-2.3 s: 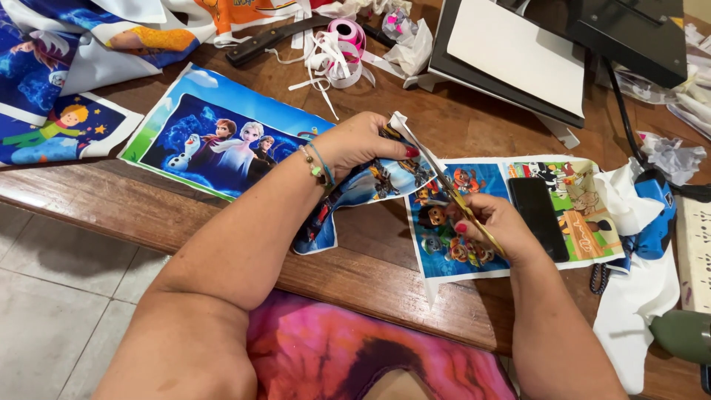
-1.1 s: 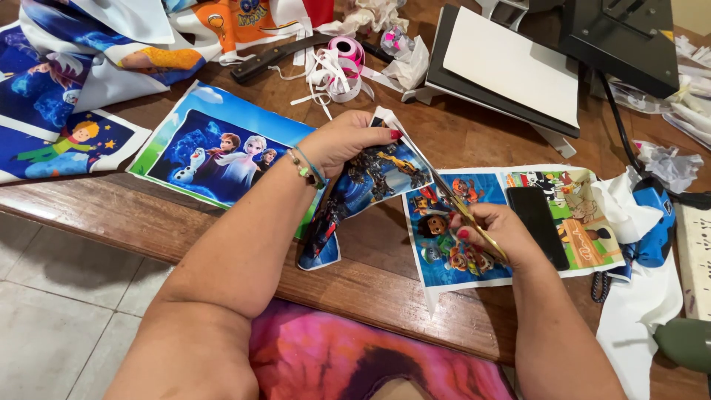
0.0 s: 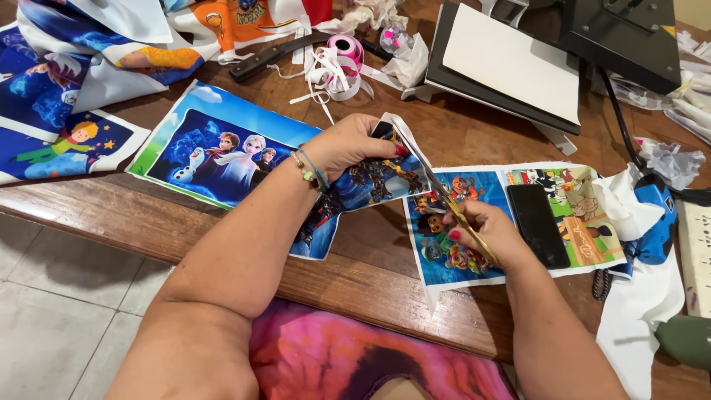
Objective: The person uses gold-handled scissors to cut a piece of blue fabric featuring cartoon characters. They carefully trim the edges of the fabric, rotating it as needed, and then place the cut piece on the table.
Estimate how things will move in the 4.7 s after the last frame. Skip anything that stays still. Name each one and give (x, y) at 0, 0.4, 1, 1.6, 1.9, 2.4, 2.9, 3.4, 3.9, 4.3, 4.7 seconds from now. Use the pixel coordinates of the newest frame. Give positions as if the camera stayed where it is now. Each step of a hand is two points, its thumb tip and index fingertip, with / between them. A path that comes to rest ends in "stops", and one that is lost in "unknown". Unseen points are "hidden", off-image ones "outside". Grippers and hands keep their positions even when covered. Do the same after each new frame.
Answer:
dark blue Transformers print fabric: (361, 189) (360, 188) (359, 187) (361, 192) (360, 192) (360, 199) (358, 196) (356, 203) stops
left hand: (411, 154)/(405, 147) (412, 155)/(404, 147) (409, 149)/(403, 143) (419, 160)/(408, 154) (423, 161)/(411, 156) (421, 168)/(408, 162) (409, 151)/(404, 149) (412, 161)/(409, 159) (410, 163)/(406, 160) (416, 167)/(414, 163) (419, 169)/(414, 168)

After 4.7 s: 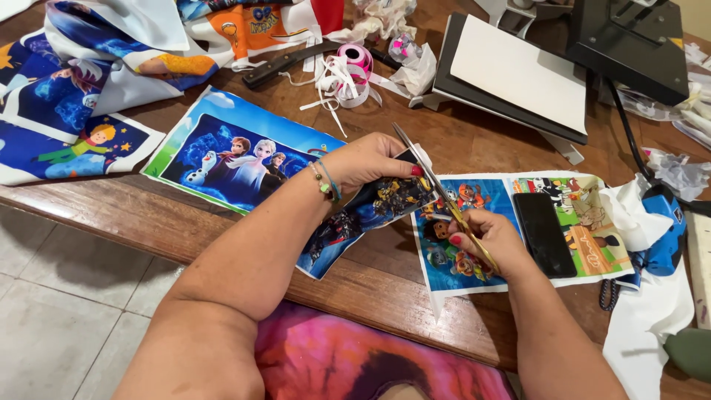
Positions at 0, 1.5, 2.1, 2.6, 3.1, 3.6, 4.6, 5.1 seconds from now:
gold-handled scissors: (449, 203) (452, 204) (454, 202) (454, 203) (452, 200) (455, 206) (479, 181) (477, 191)
dark blue Transformers print fabric: (364, 210) (370, 214) (370, 213) (369, 214) (370, 210) (374, 213) (370, 239) (370, 239)
thin white fabric trimming: hidden hidden hidden hidden hidden hidden (396, 184) (380, 121)
left hand: (425, 176)/(421, 174) (420, 166)/(413, 175) (419, 168)/(413, 177) (419, 166)/(412, 170) (423, 163)/(417, 169) (424, 171)/(414, 179) (401, 194)/(402, 173) (373, 106)/(374, 110)
right hand: (447, 238)/(450, 230) (449, 238)/(452, 226) (451, 234)/(454, 227) (451, 233)/(455, 228) (450, 234)/(459, 231) (452, 237)/(455, 228) (477, 209)/(489, 203) (496, 216)/(510, 210)

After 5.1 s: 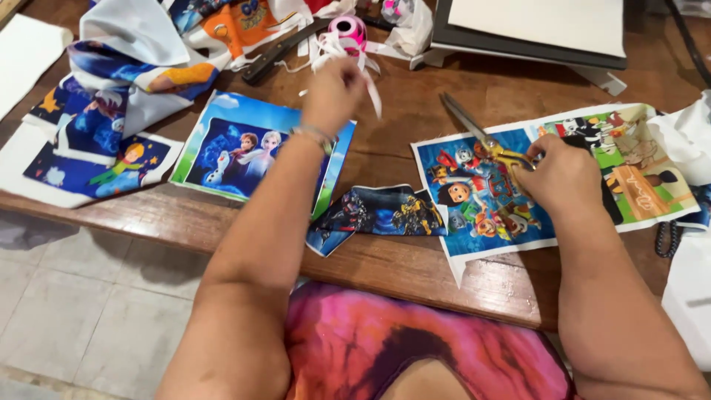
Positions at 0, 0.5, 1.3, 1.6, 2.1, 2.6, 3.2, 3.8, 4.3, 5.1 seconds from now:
gold-handled scissors: (490, 148) (488, 146) (481, 146) (481, 146) (481, 146) (481, 146) (481, 146) (481, 146) (481, 146) (496, 132)
dark blue Transformers print fabric: (375, 213) (387, 224) (368, 233) (342, 220) (261, 220) (262, 158) (258, 171) (266, 170) (269, 169) (258, 167)
left hand: (361, 79)/(363, 83) (419, 219)/(412, 190) (383, 232)/(395, 122) (369, 186)/(366, 162) (211, 195)/(211, 180) (213, 106)/(201, 128) (258, 153)/(264, 150) (256, 156)/(244, 119) (252, 159)/(238, 122) (385, 206)/(391, 192)
right hand: (516, 172)/(532, 162) (514, 167)/(530, 150) (411, 207)/(406, 181) (375, 178)/(386, 129) (336, 224)/(330, 218) (319, 143)/(324, 144) (274, 180)/(270, 176) (287, 206)/(285, 153) (306, 200)/(300, 150) (497, 139)/(495, 133)

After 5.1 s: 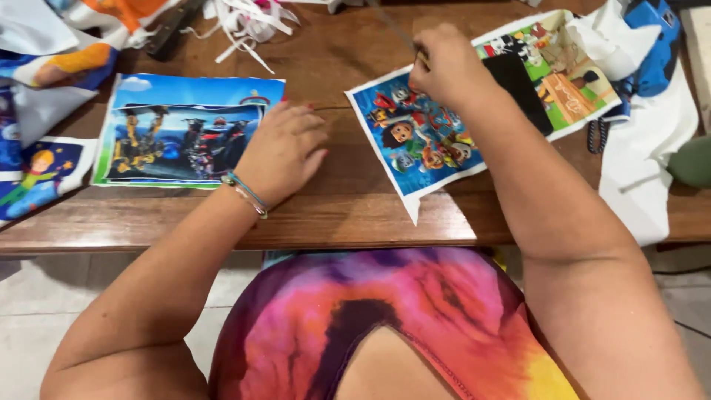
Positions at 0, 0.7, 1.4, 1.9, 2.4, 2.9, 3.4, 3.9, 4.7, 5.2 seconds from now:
gold-handled scissors: (420, 56) (539, 244) (573, 170) (623, 246) (578, 259) (558, 257) (559, 251) (539, 231) (533, 220) (530, 217)
Paw Patrol and farm print fabric: (467, 117) (467, 117) (471, 104) (458, 119) (454, 128) stops
black smartphone: (518, 94) (518, 94) (522, 82) (517, 71) (521, 88) (555, 97) stops
left hand: (326, 153)/(328, 137) (426, 183)/(448, 141) (409, 201)/(432, 161) (397, 224)/(419, 177) (475, 108)/(510, 71) (525, 96)/(570, 70) (400, 179)/(408, 119) (386, 182)/(383, 113) (375, 207)/(374, 124) (375, 209)/(374, 124)
right hand: (422, 63)/(420, 57) (513, 265)/(493, 277) (588, 201)/(589, 210) (644, 273)/(602, 257) (608, 303)/(601, 281) (591, 298)/(579, 281) (580, 297)/(555, 272) (549, 275)/(532, 254) (542, 257)/(529, 243) (537, 253)/(525, 239)

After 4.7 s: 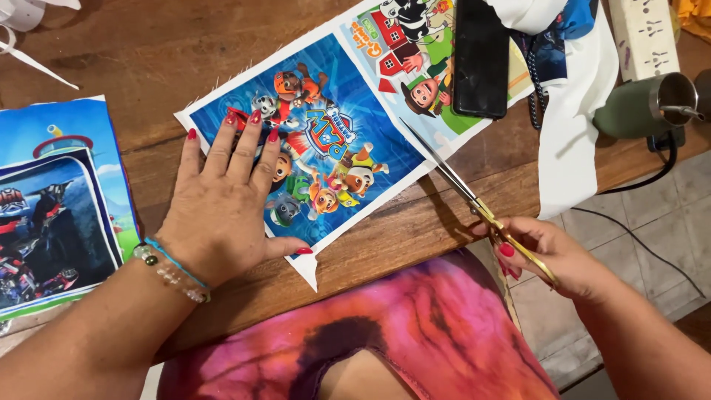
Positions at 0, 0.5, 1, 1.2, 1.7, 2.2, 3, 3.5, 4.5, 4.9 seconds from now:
gold-handled scissors: (482, 210) (479, 208) (481, 209) (480, 210) (476, 211) (467, 194) (466, 195) (463, 195) (451, 178) (451, 177)
right hand: (499, 255)/(480, 234) (494, 253)/(477, 232) (497, 253)/(479, 234) (495, 254)/(479, 236) (491, 258)/(475, 241) (482, 242)/(466, 226) (480, 238)/(467, 229) (474, 238)/(464, 232) (464, 219)/(453, 220) (464, 221)/(454, 220)

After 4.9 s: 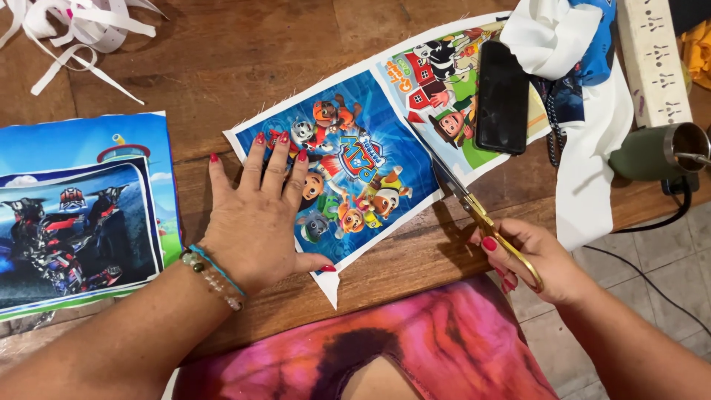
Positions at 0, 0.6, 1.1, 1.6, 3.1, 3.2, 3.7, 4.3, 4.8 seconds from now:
gold-handled scissors: (471, 203) (459, 184) (461, 181) (460, 181) (450, 163) (447, 158) (440, 143) (439, 143) (433, 129)
right hand: (483, 246)/(472, 244) (472, 223)/(462, 222) (472, 218)/(462, 220) (473, 218)/(463, 221) (456, 197)/(454, 202) (455, 194)/(449, 197) (447, 178)/(441, 184) (446, 176)/(453, 190) (444, 165)/(436, 172)

